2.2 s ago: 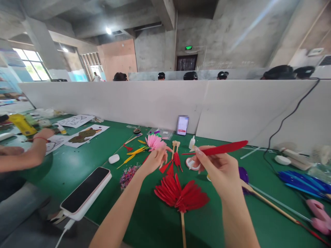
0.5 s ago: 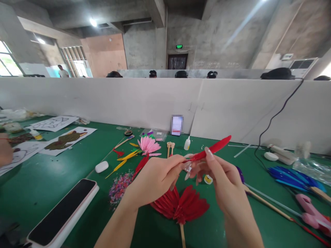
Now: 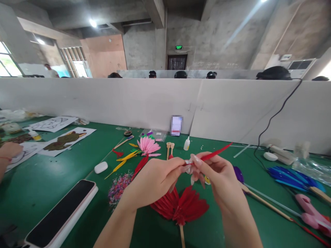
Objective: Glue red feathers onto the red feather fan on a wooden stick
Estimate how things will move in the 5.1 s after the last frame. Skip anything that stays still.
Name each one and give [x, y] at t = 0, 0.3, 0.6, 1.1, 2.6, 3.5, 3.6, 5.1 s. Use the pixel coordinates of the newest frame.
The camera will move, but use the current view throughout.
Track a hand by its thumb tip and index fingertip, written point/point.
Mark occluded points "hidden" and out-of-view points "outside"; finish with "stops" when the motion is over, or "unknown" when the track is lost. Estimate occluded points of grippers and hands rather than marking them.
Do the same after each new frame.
single red feather: [209, 156] [213, 154] [223, 157] [222, 158] [226, 160] [225, 164] [225, 164] [222, 164]
left hand: [183, 167]/[182, 178] [184, 166]/[183, 179] [186, 158]/[185, 172] [191, 160]/[193, 168] [193, 160]/[192, 159] [190, 159]/[190, 162] stops
right hand: [192, 156]/[192, 163] [203, 152]/[200, 159] [209, 155]/[204, 158] [197, 160]/[194, 154] [201, 157]/[194, 159] [199, 159]/[190, 164] [198, 159]/[190, 165] [199, 160]/[192, 168]

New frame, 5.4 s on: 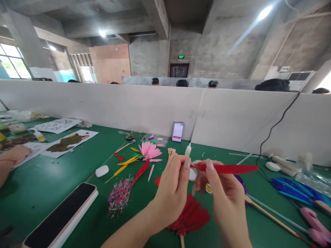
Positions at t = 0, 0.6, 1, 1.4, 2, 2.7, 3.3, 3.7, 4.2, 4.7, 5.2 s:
left hand: [187, 163]/[192, 172] [191, 170]/[196, 178] [186, 168]/[191, 171] [187, 167]/[192, 169] [194, 172]/[197, 169] [193, 174]/[198, 167] [193, 174]/[197, 169] [193, 175]/[196, 169] [192, 175]/[196, 169] [192, 171]/[193, 170] [189, 168]/[191, 168]
right hand: [206, 162]/[195, 166] [198, 165]/[195, 168] [201, 162]/[194, 170] [202, 162]/[196, 171] [206, 162]/[201, 174] [207, 163]/[202, 175] [204, 163]/[199, 175] [204, 163]/[198, 176] [204, 164]/[198, 176] [201, 163]/[196, 174] [194, 163]/[192, 165]

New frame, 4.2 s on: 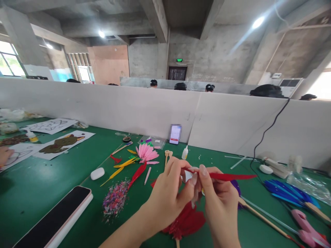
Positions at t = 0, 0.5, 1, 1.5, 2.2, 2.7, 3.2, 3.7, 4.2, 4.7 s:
single red feather: [221, 176] [219, 174] [216, 172] [210, 166] [207, 163] [205, 153] [212, 160] [213, 158] stops
left hand: [189, 178]/[192, 172] [188, 174]/[190, 173] [186, 171]/[188, 171] [186, 170]/[186, 184] [182, 170]/[181, 185] [181, 168]/[183, 181] [184, 173]/[186, 187] [189, 176]/[193, 188] [189, 176]/[190, 192] [188, 178]/[191, 193]
right hand: [199, 167]/[194, 179] [197, 166]/[192, 176] [191, 166]/[188, 168] [189, 167]/[192, 166] [189, 168]/[193, 163] [200, 161]/[192, 175] [192, 169]/[189, 176] [200, 168]/[195, 179] [203, 168]/[195, 179] [203, 167]/[197, 180]

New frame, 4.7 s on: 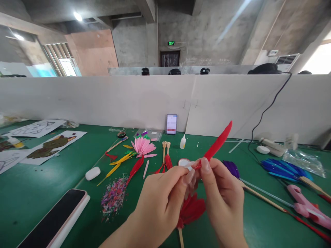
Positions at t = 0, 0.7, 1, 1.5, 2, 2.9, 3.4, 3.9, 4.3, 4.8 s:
single red feather: [213, 149] [220, 155] [226, 161] [226, 162] [223, 159] [237, 177] [229, 164] [221, 158] [220, 152] [213, 149]
left hand: [185, 176]/[189, 192] [186, 176]/[191, 192] [186, 179]/[190, 198] [189, 180]/[191, 199] [186, 178]/[194, 193] [187, 185]/[190, 202] [185, 181]/[190, 198] [185, 177]/[190, 195] [189, 178]/[194, 197] [188, 178]/[191, 195]
right hand: [202, 162]/[195, 178] [196, 172]/[199, 181] [197, 181]/[199, 178] [197, 180]/[199, 180] [196, 180]/[195, 179] [210, 190]/[210, 191] [199, 179]/[201, 185] [201, 171]/[201, 188] [200, 168]/[199, 177] [203, 164]/[200, 179]

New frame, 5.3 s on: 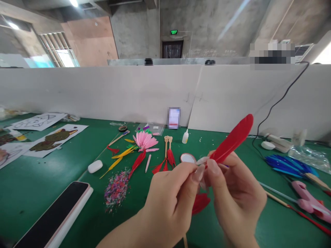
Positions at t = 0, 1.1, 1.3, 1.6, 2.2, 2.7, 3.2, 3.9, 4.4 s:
single red feather: [228, 145] [225, 146] [223, 145] [227, 145] [238, 152] [245, 160] [251, 160] [236, 153] [225, 143]
left hand: [197, 173]/[199, 192] [195, 175]/[196, 196] [199, 176]/[202, 196] [195, 175]/[201, 193] [198, 179]/[200, 201] [202, 184]/[201, 206] [204, 183]/[204, 207] [199, 181]/[204, 185] [200, 173]/[204, 168]
right hand: [209, 164]/[203, 169] [212, 161]/[204, 175] [216, 160]/[207, 180] [210, 164]/[204, 173] [205, 181]/[209, 173] [207, 181]/[209, 183] [210, 191]/[208, 186] [208, 172]/[208, 176] [206, 158]/[201, 165]

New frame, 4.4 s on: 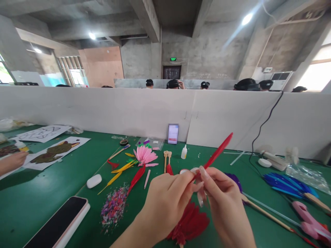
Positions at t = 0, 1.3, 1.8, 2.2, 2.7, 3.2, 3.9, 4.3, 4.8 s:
single red feather: [213, 157] [213, 155] [212, 155] [210, 155] [208, 154] [200, 148] [214, 157] stops
left hand: [194, 183]/[198, 179] [195, 176]/[193, 194] [190, 178]/[188, 193] [186, 179]/[188, 191] [185, 177]/[189, 185] [183, 172]/[185, 184] [193, 178]/[192, 196] [194, 176]/[193, 195] [192, 175]/[194, 192]
right hand: [199, 170]/[196, 176] [196, 176]/[196, 178] [204, 176]/[198, 176] [202, 174]/[196, 175] [201, 174]/[196, 176] [209, 173]/[202, 169] [206, 180]/[201, 177] [204, 180]/[201, 181] [205, 179]/[200, 181]

